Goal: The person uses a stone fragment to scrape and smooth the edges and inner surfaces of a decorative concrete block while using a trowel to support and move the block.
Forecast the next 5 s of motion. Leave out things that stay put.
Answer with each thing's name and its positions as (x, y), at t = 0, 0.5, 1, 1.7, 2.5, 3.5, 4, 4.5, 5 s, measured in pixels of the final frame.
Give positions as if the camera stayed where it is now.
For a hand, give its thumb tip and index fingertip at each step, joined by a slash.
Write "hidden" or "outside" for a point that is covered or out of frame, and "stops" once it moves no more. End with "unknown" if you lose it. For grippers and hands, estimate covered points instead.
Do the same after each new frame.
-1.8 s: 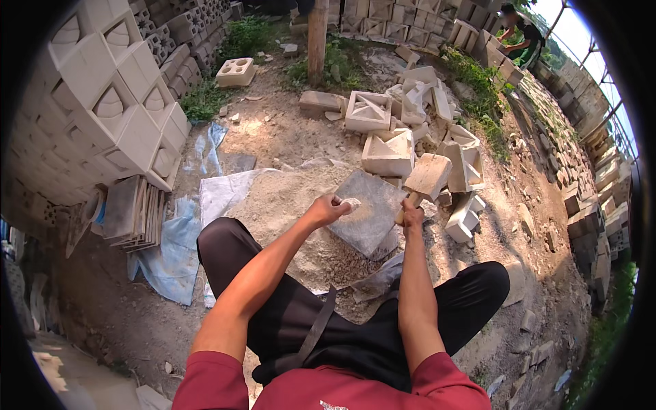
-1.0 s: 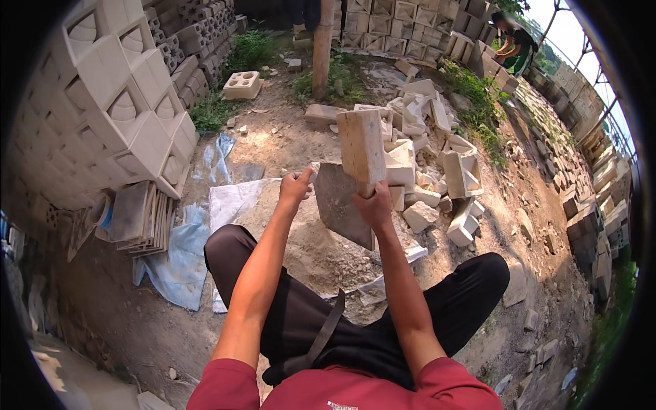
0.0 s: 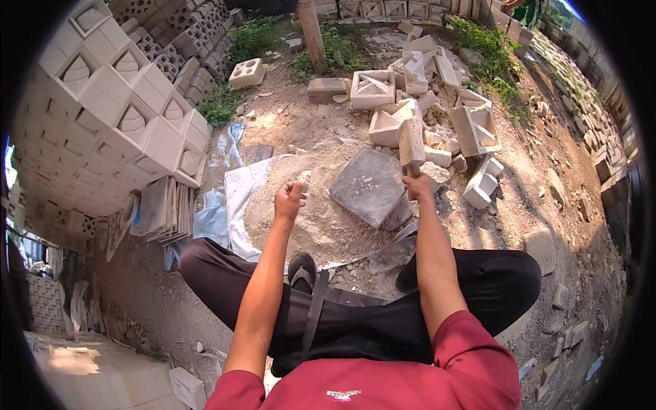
wooden block mallet: (411, 145) (417, 136) (395, 179) (399, 173) (398, 148) (378, 166) (382, 165) (385, 163) (389, 159)
small pale stone fragment: (299, 188) (332, 106) (359, 168) (373, 182) stops
left hand: (300, 181)/(301, 186) (327, 103)/(330, 112) (362, 172)/(352, 175) (376, 186)/(369, 176) (369, 184)/(363, 187) stops
right hand: (402, 176)/(407, 176) (397, 162)/(405, 168) (380, 204)/(389, 208) (389, 193)/(415, 185) (388, 162)/(414, 168) (376, 183)/(398, 173) (382, 186)/(400, 175) (382, 184)/(403, 174) (382, 181)/(406, 171)

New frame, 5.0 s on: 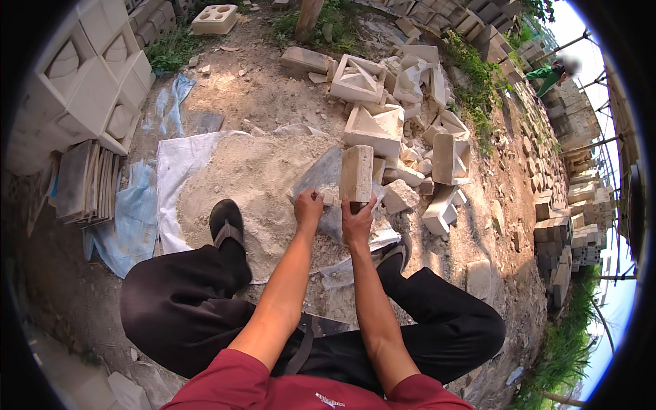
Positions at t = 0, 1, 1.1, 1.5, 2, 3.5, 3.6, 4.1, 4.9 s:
wooden block mallet: (357, 176) (351, 180) (347, 187) (349, 184) (350, 183) (355, 183) (352, 185) stops
right hand: (345, 201)/(371, 193) (339, 205)/(364, 193) (340, 209)/(363, 197) (338, 207)/(362, 199) (338, 204)/(364, 197) (340, 213)/(365, 202) stops

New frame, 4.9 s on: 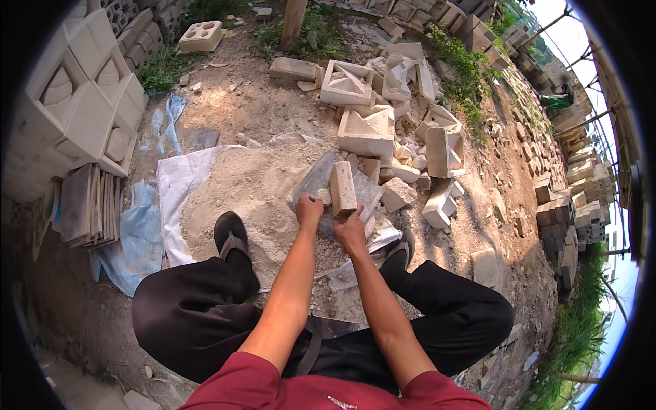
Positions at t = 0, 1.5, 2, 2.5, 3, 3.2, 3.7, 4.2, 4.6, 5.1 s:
small pale stone fragment: (323, 197) (317, 197) (314, 199) (313, 201) (316, 199) (319, 199) (319, 199) (310, 201) stops
right hand: (337, 218)/(359, 199) (332, 214)/(357, 205) (332, 210)/(356, 202) (332, 204)/(359, 201) (337, 210)/(367, 207) (347, 204)/(369, 204) (340, 213)/(368, 207) (336, 212)/(364, 208) (326, 213)/(353, 206) (330, 207)/(356, 202)

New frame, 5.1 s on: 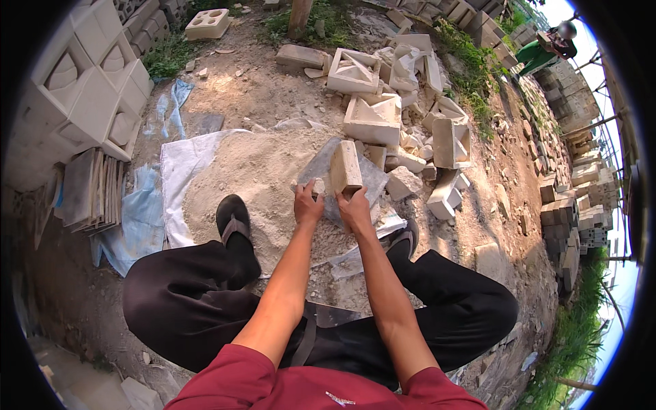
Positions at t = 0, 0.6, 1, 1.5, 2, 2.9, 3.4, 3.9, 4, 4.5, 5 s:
wooden block mallet: (345, 169) (355, 178) (351, 177) (351, 168) (348, 160) (352, 171) (346, 185) (346, 178) stops
right hand: (338, 192)/(365, 189) (344, 199)/(374, 197) (341, 198)/(366, 198) (340, 190)/(363, 190) (342, 177)/(363, 178) (342, 201)/(366, 195) (342, 209)/(365, 202) (341, 206)/(363, 199) (339, 204)/(363, 198) stops

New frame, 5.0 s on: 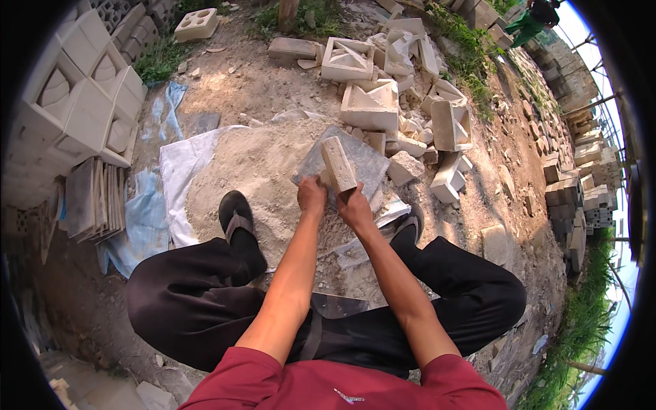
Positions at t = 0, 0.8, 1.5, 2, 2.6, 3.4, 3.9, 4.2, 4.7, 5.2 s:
wooden block mallet: (338, 167) (342, 169) (350, 163) (347, 164) (347, 160) (349, 162) (347, 155) (343, 161) (341, 158) (348, 157)
small pale stone fragment: (325, 178) (324, 178) (320, 179) (327, 180) (326, 178) (327, 179) (318, 177) (302, 170) stops
left hand: (320, 184)/(318, 180) (322, 184)/(318, 180) (319, 183)/(316, 181) (324, 185)/(321, 171) (325, 183)/(323, 170) (326, 186)/(326, 172) (317, 182)/(316, 169) (303, 177)/(295, 165) (326, 175)/(317, 158) (320, 169)/(317, 165)

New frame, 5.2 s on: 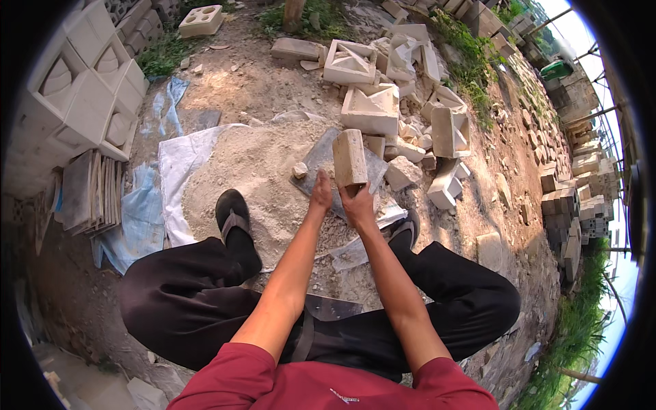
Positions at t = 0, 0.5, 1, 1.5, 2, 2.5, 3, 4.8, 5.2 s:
wooden block mallet: (350, 160) (352, 170) (343, 167) (335, 163) (353, 160) (353, 169) (350, 165) (336, 158) (340, 162)
small pale stone fragment: (299, 170) (299, 170) (300, 167) (293, 167) (287, 165) (284, 160) (280, 161) (281, 171) (283, 170)
left hand: (321, 171)/(319, 167) (309, 167)/(321, 165) (309, 169)/(300, 158) (299, 170)/(288, 161) (293, 161)/(277, 157) (294, 156)/(279, 155) (291, 156)/(273, 154) (295, 162)/(278, 163) (293, 162)/(279, 164)

